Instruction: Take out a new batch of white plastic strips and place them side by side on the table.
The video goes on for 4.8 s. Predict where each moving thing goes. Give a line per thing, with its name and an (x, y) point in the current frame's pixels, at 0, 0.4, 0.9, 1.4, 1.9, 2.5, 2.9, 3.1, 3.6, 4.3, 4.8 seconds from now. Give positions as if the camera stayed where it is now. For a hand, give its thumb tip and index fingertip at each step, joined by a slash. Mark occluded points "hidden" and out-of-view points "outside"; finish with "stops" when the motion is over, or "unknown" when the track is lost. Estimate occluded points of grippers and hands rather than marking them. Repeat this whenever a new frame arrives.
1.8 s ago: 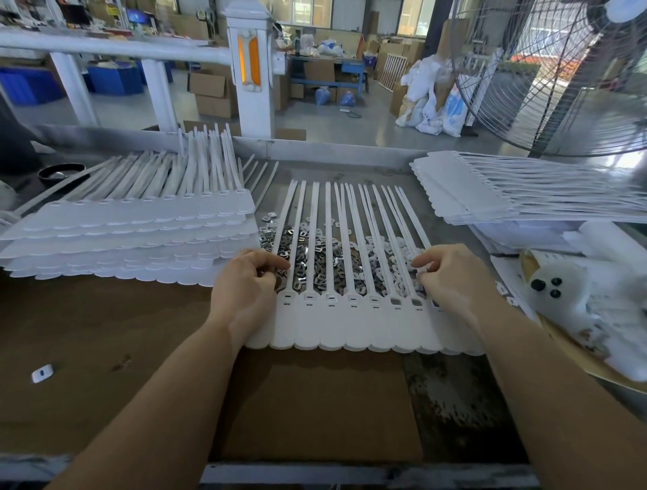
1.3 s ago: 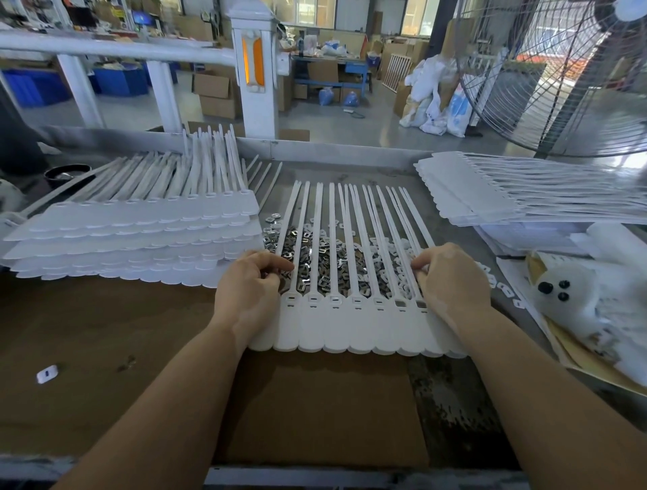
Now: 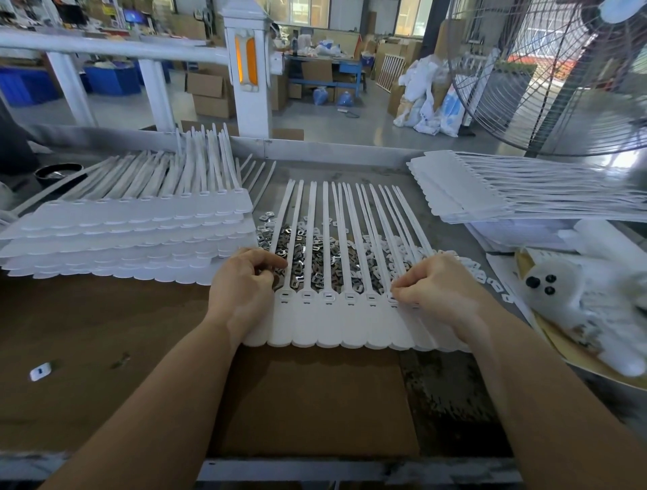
right hand: (394, 289)/(387, 292) (389, 296)/(390, 295) (415, 271)/(404, 272) (419, 269)/(396, 258) (414, 262)/(407, 264) (418, 271)/(410, 268) (412, 290)/(408, 290) (413, 293)/(411, 294) (415, 298)/(408, 296) (411, 302)/(405, 295) (414, 276)/(408, 270)

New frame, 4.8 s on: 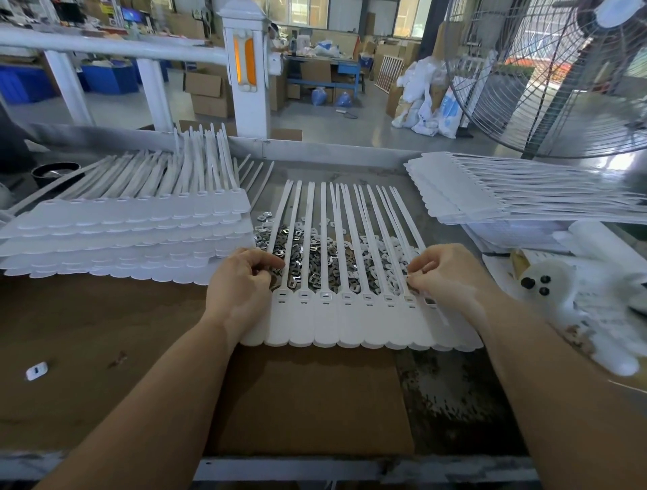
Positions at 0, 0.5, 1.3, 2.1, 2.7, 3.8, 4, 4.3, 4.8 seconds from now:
white plastic seal strip sheet: (337, 295) (336, 296) (339, 295) (340, 296) (347, 271) stops
left hand: (261, 263)/(284, 260) (259, 266)/(283, 263) (261, 263)/(284, 261) (261, 263)/(285, 260) (376, 291)/(380, 270) (381, 303)/(382, 273) stops
right hand: (411, 277)/(405, 271) (410, 267)/(400, 269) (428, 277)/(422, 269) (427, 291)/(421, 290) (431, 298)/(421, 296) (415, 278)/(401, 274) (417, 273)/(409, 271) (415, 263)/(410, 264) (442, 280)/(435, 278)

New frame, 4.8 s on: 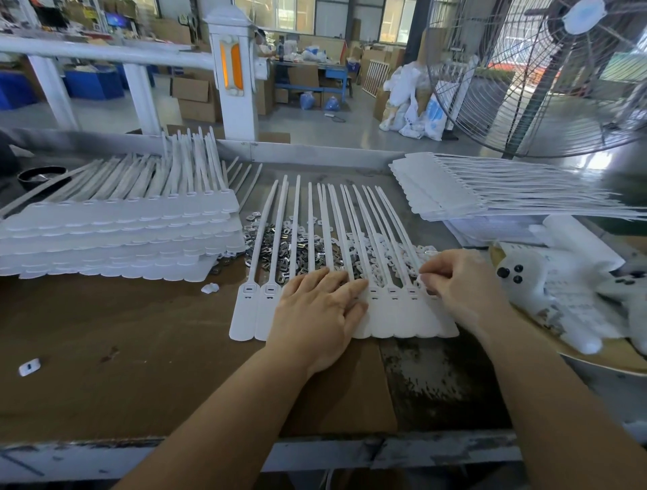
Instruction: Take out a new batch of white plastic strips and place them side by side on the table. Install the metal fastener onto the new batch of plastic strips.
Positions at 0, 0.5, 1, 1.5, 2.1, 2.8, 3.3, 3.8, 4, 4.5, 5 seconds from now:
white plastic seal strip sheet: (332, 265) (332, 265) (331, 266) (336, 262) (337, 289) (338, 287) (342, 284) (358, 261) (359, 251) (358, 223) (355, 215)
left hand: (365, 295)/(367, 267) (363, 294)/(366, 267) (364, 294)/(365, 265) (362, 291)/(366, 263) (277, 278)/(259, 254) (281, 280)/(261, 255) (277, 280)/(260, 244) (285, 259)/(263, 229) (280, 244)/(260, 229) (323, 242)/(320, 233) (359, 249)/(348, 235)
right hand: (423, 272)/(416, 270) (431, 282)/(422, 287) (422, 290)/(424, 285) (423, 289)/(428, 285) (420, 285)/(423, 283) (417, 263)/(411, 268) (417, 270)/(413, 262) (434, 253)/(435, 242) (435, 246)/(438, 239) (432, 235)/(438, 229) (407, 229)/(417, 225)

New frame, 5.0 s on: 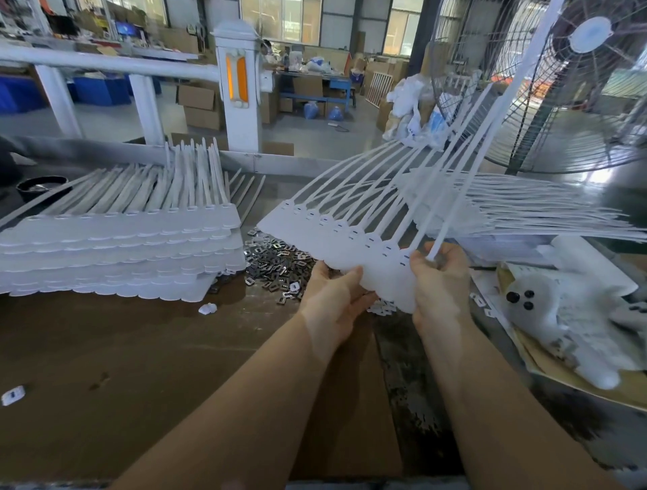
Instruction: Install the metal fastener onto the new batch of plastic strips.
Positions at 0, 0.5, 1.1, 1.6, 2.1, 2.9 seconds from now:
white plastic seal strip sheet: (359, 233) (349, 231) (370, 203) (366, 166) (365, 171) (383, 222)
left hand: (363, 269)/(351, 254) (346, 263)/(331, 244) (367, 251)/(362, 226) (374, 234)/(373, 210) (366, 244)/(371, 224) (365, 265)/(368, 246)
right hand: (413, 249)/(423, 246) (394, 245)/(406, 239) (422, 232)/(435, 231) (428, 205)/(443, 204) (420, 218)/(435, 216) (401, 255)/(408, 253)

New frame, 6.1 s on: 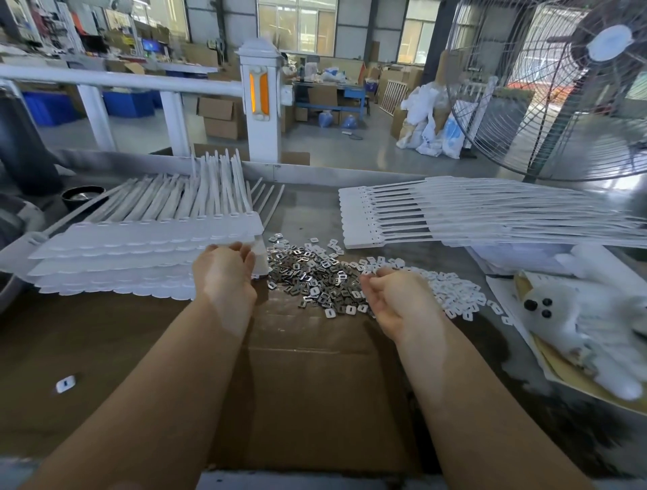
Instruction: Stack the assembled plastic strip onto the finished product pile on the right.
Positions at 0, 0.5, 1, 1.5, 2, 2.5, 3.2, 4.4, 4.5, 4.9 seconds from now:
white plastic seal strip sheet: hidden hidden hidden hidden (163, 222) (165, 222) (164, 221) (176, 238) stops

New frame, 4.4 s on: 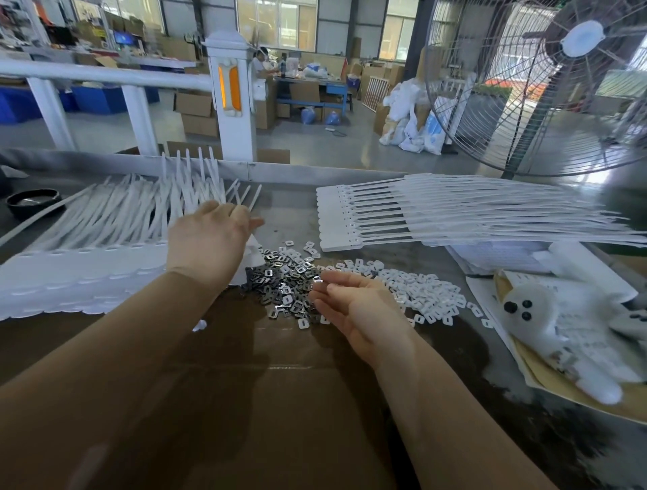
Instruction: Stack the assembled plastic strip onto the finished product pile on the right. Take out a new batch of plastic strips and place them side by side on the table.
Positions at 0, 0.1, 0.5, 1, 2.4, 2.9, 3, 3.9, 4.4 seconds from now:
white plastic seal strip sheet: (126, 249) (130, 248) (127, 247) (155, 281) (357, 283) (345, 294) (345, 297) (333, 319) (333, 319)
left hand: (250, 222)/(226, 235) (265, 225)/(237, 228) (257, 234)/(242, 225) (326, 264)/(319, 244) (378, 336)/(381, 273) (375, 363)/(369, 289) (375, 367)/(370, 292) (278, 280)/(287, 274) (286, 279)/(286, 280)
right hand: (325, 290)/(318, 276) (332, 290)/(322, 277) (330, 292)/(321, 279) (333, 258)/(311, 269) (458, 292)/(449, 275) (423, 297)/(421, 275) (392, 293)/(387, 271) (354, 305)/(341, 306) (354, 306)/(342, 308)

